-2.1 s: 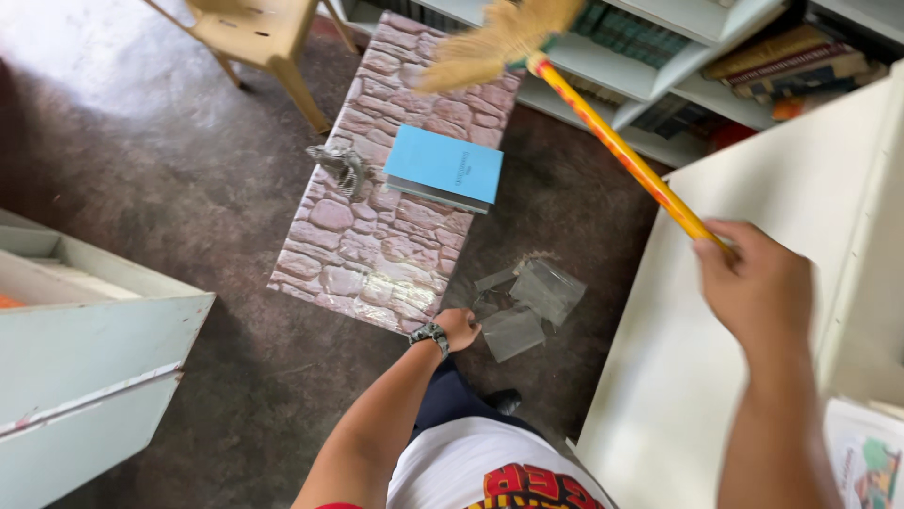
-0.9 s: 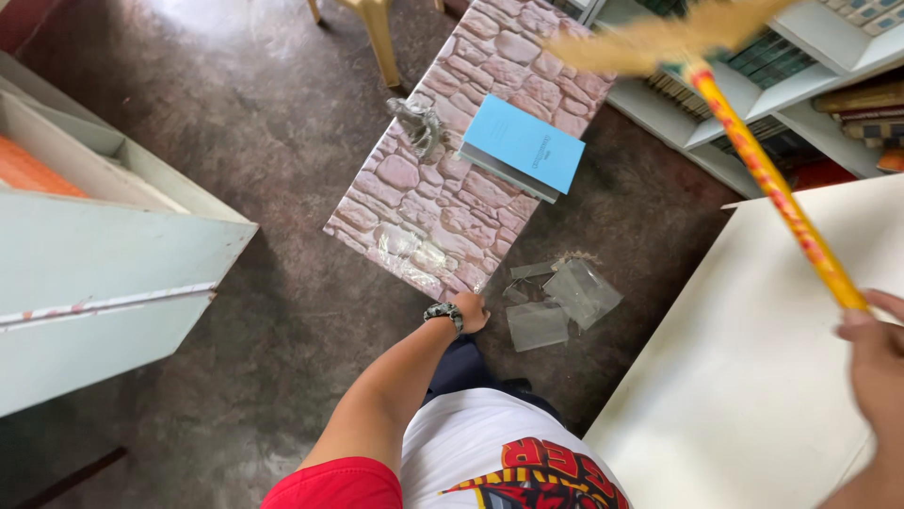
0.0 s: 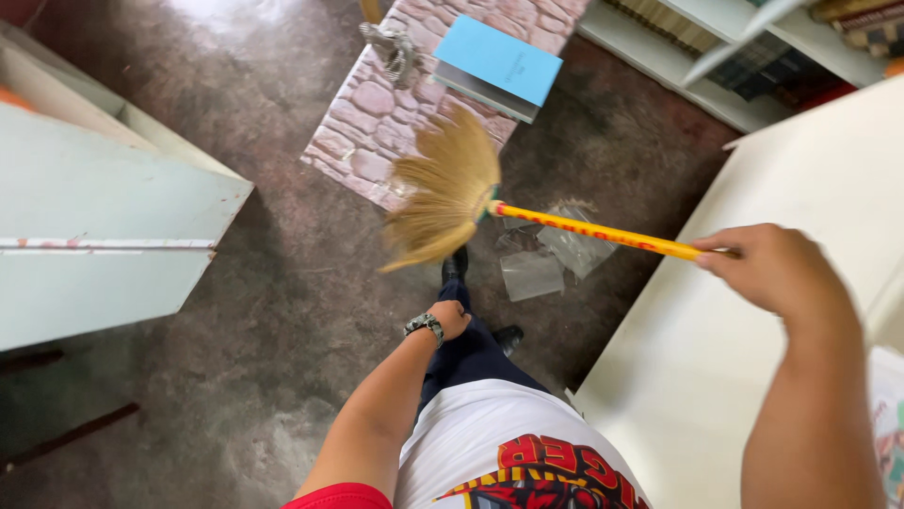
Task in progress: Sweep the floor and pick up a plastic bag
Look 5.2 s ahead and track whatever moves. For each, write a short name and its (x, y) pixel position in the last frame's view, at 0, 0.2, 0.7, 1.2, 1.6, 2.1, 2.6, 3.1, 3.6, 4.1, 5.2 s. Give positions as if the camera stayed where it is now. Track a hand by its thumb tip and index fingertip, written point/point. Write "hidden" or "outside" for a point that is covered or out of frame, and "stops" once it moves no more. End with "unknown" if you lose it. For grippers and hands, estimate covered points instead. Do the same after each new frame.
straw broom with yellow handle: (530, 216) (620, 245) (743, 164) outside outside outside (413, 62) stops
bunch of clear plastic bags: (559, 254) (559, 254) (559, 254) (559, 254) (559, 254) (559, 254) (559, 254) (559, 254) (559, 254) (561, 267) (580, 279)
left hand: (472, 321)/(465, 330) (495, 323)/(482, 336) (503, 305)/(488, 313) (493, 254)/(486, 255) (500, 224)/(493, 225) (513, 247)/(509, 248) (559, 256)/(552, 257) (538, 296)/(532, 300) (522, 298)/(502, 304) (518, 280)/(514, 284) (515, 243)/(518, 221)
right hand: (701, 269)/(694, 262) (810, 328)/(804, 317) outside (698, 65)/(705, 52) (616, 53)/(618, 43) (613, 85)/(615, 73) (640, 202)/(640, 195) (597, 275)/(597, 270) (583, 254)/(603, 233) (587, 280)/(586, 280) (582, 300)/(587, 299)

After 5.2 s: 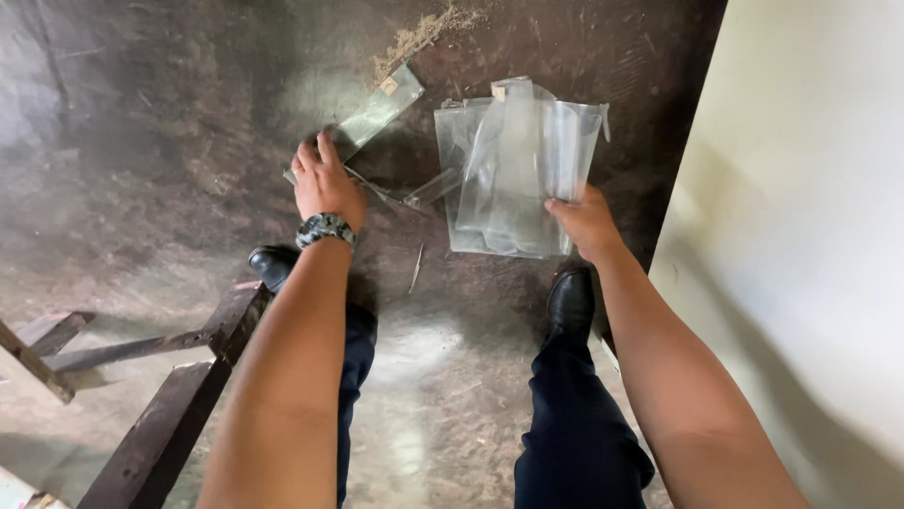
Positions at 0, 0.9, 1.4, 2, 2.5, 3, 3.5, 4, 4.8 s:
bunch of clear plastic bags: (517, 173) (462, 177) (448, 179) (504, 329) outside hidden outside outside outside
left hand: (352, 194)/(318, 148) (418, 206)/(385, 170) (436, 217)/(418, 190) (505, 450)/(500, 365) outside outside outside outside outside
right hand: (544, 212)/(551, 196) (478, 217)/(491, 200) (443, 226)/(450, 213) (490, 371)/(491, 363) outside unknown

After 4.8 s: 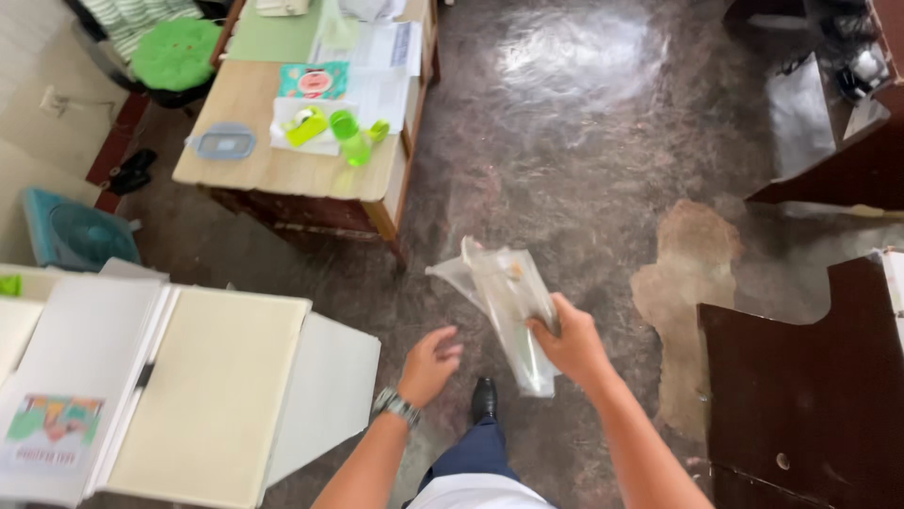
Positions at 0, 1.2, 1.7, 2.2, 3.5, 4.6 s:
bunch of clear plastic bags: (508, 308) outside outside outside outside outside
left hand: (459, 374)/(453, 342) (566, 41)/(562, 48) outside outside outside outside
right hand: (531, 337)/(537, 322) outside outside outside outside outside

